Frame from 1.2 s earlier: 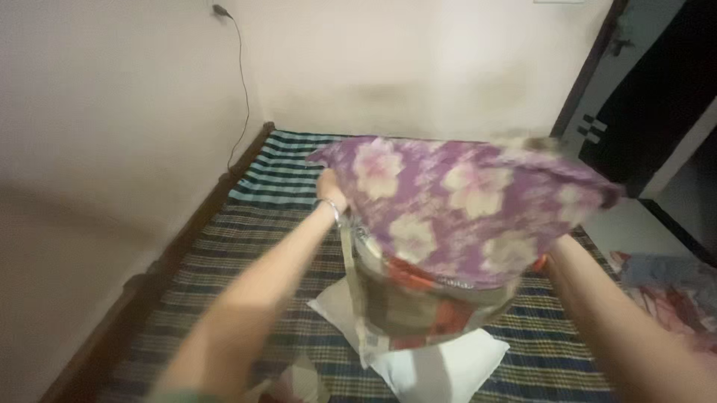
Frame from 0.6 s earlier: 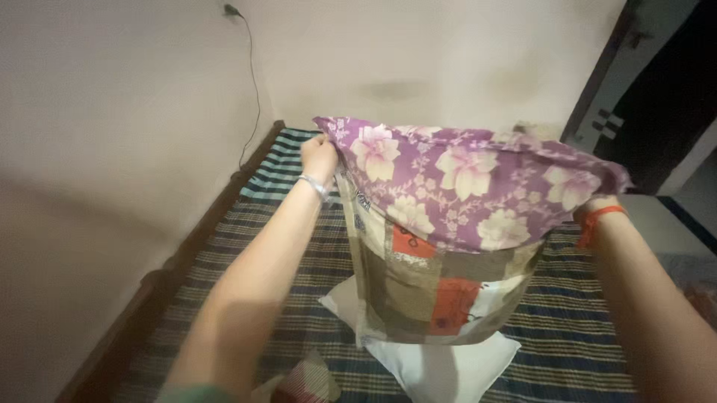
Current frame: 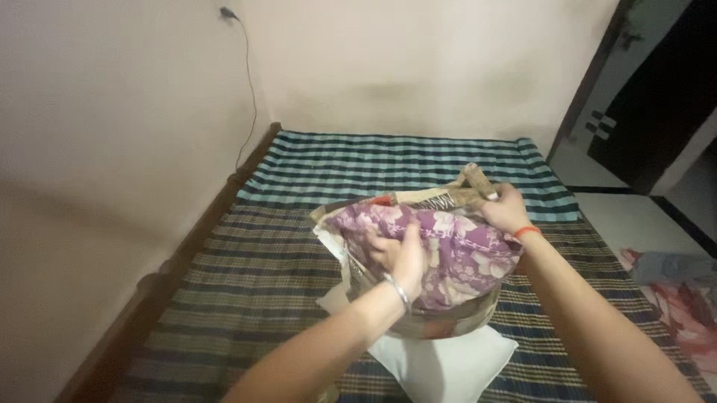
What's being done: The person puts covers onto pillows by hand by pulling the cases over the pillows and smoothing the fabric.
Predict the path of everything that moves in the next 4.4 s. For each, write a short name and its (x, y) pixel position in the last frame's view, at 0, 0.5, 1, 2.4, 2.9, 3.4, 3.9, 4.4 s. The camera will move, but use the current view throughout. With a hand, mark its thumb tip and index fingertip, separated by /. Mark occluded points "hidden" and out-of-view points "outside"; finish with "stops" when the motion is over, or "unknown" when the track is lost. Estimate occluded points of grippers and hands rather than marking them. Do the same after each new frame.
purple floral pillow: (437, 252) (409, 251) (401, 261) (443, 268) (427, 280) (469, 280) hidden hidden
brown and orange patchwork pillowcase: (431, 313) (438, 320) (424, 317) (447, 285) (452, 293) (440, 269) (414, 274) (409, 357)
left hand: (420, 222)/(370, 226) (459, 268)/(465, 234) (431, 242)/(434, 226) (383, 199)/(402, 207) (378, 274)/(358, 258) (411, 288)/(398, 247) (395, 299)/(395, 259) (376, 329)/(376, 285)
right hand: (471, 201)/(484, 192) (463, 206)/(470, 207) (446, 246)/(459, 248) (423, 264)/(429, 233) (467, 194)/(455, 214) (486, 152)/(475, 163) (497, 239)/(504, 255) (470, 336)/(507, 315)

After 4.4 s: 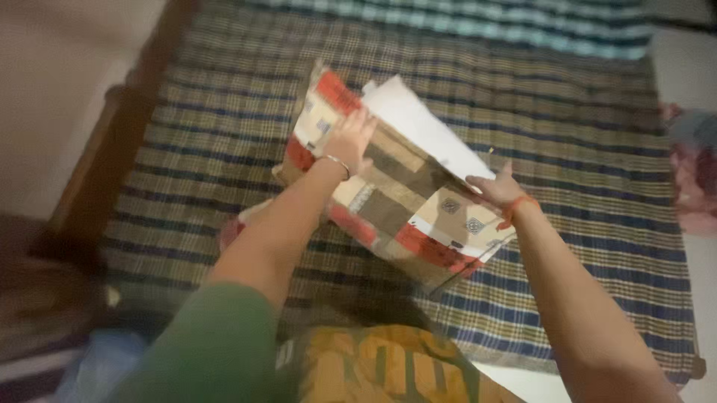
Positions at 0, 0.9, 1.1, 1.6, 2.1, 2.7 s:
brown and orange patchwork pillowcase: (398, 193) (417, 211) (417, 217) (419, 212) (400, 176) (374, 217)
left hand: (368, 163)/(374, 116) (349, 226)/(335, 192) (340, 248)/(326, 213) (337, 234)/(304, 214) (314, 212)/(350, 212) (298, 255)/(294, 240)
right hand: (466, 181)/(513, 165) (445, 246)/(469, 212) (454, 258)/(473, 224) (446, 230)/(453, 212) (432, 150)/(425, 118) (427, 162)/(417, 142)

